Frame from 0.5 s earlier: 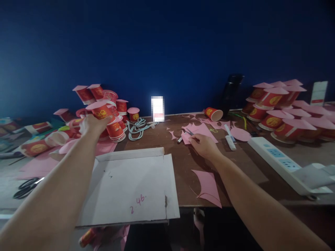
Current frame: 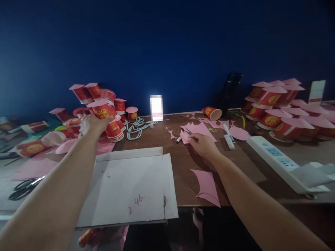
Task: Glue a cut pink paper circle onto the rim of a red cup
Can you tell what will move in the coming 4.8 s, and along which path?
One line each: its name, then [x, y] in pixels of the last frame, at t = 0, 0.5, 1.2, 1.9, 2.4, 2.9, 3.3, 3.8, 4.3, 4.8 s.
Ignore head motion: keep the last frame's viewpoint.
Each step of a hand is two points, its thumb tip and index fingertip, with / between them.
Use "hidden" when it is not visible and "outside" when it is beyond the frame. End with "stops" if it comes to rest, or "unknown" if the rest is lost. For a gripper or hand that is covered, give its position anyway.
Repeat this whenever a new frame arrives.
red paper cup without lid: [212, 114] [212, 114] [212, 114] [212, 114] [210, 111] [178, 108] [177, 121] [183, 116] [170, 114] [157, 112]
small black-handled scissors: [191, 134] [192, 134] [192, 135] [191, 134] [203, 137] stops
right hand: [190, 138]/[189, 140] [191, 136]/[189, 137] [191, 137]/[189, 138] [194, 131]/[190, 133] [203, 117]/[204, 117] [180, 129]/[179, 115] [185, 127]/[188, 122] [189, 126]/[190, 126] [188, 129]/[186, 128] [198, 123]/[194, 124]

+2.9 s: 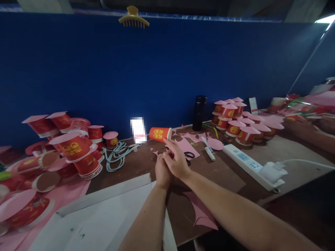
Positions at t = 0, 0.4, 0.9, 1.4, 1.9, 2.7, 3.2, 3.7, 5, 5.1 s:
red paper cup without lid: [160, 135] [161, 146] [166, 140] [153, 138] [140, 139] [152, 140] [148, 140] stops
small black-handled scissors: [186, 155] [186, 155] [186, 155] [186, 155] [186, 155] [175, 152] [184, 148] [191, 158] stops
white glue pen: [165, 159] [165, 159] [165, 159] [165, 159] [165, 159] [165, 159] [165, 159] [165, 159] [170, 148] [172, 146]
left hand: [172, 158]/[172, 154] [169, 154]/[167, 153] [165, 152]/[164, 151] [152, 151]/[151, 150] [143, 151]/[142, 149] [149, 152]/[148, 150] [147, 152]/[146, 151] [148, 153]/[147, 150] [151, 152]/[150, 153] [151, 152]/[150, 153]
right hand: [165, 153]/[162, 139] [170, 149]/[171, 143] [173, 147]/[174, 146] [172, 149]/[170, 148] [180, 141]/[177, 143] [178, 153]/[177, 150] [182, 146]/[182, 139] [167, 159]/[164, 156] [169, 149]/[170, 146] [170, 148]/[171, 145]

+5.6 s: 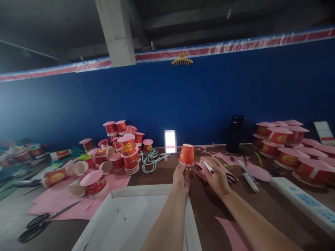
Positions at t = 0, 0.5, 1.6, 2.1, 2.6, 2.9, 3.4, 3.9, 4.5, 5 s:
left hand: [185, 163]/[184, 164] [187, 163]/[186, 163] [189, 165]/[188, 166] [190, 166]/[189, 167] [189, 166]/[188, 167] [189, 166]/[189, 166] [191, 166]/[190, 167] stops
right hand: [205, 164]/[201, 158] [204, 165]/[202, 157] [206, 164]/[203, 157] [202, 167]/[199, 161] [200, 169]/[199, 165] [199, 170]/[198, 165] [200, 168]/[199, 165] [202, 163]/[201, 164] [202, 167]/[199, 162] [200, 168]/[197, 163]

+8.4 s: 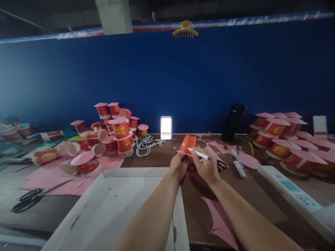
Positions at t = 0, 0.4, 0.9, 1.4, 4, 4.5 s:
left hand: [184, 152]/[186, 151] [184, 152]/[185, 151] [182, 152]/[184, 151] [181, 151]/[181, 151] [176, 151]/[176, 151] [182, 150]/[182, 151]
right hand: [194, 153]/[193, 149] [194, 153]/[192, 149] [194, 152]/[193, 149] [194, 152]/[192, 149] [191, 156]/[188, 150] [191, 159]/[187, 150]

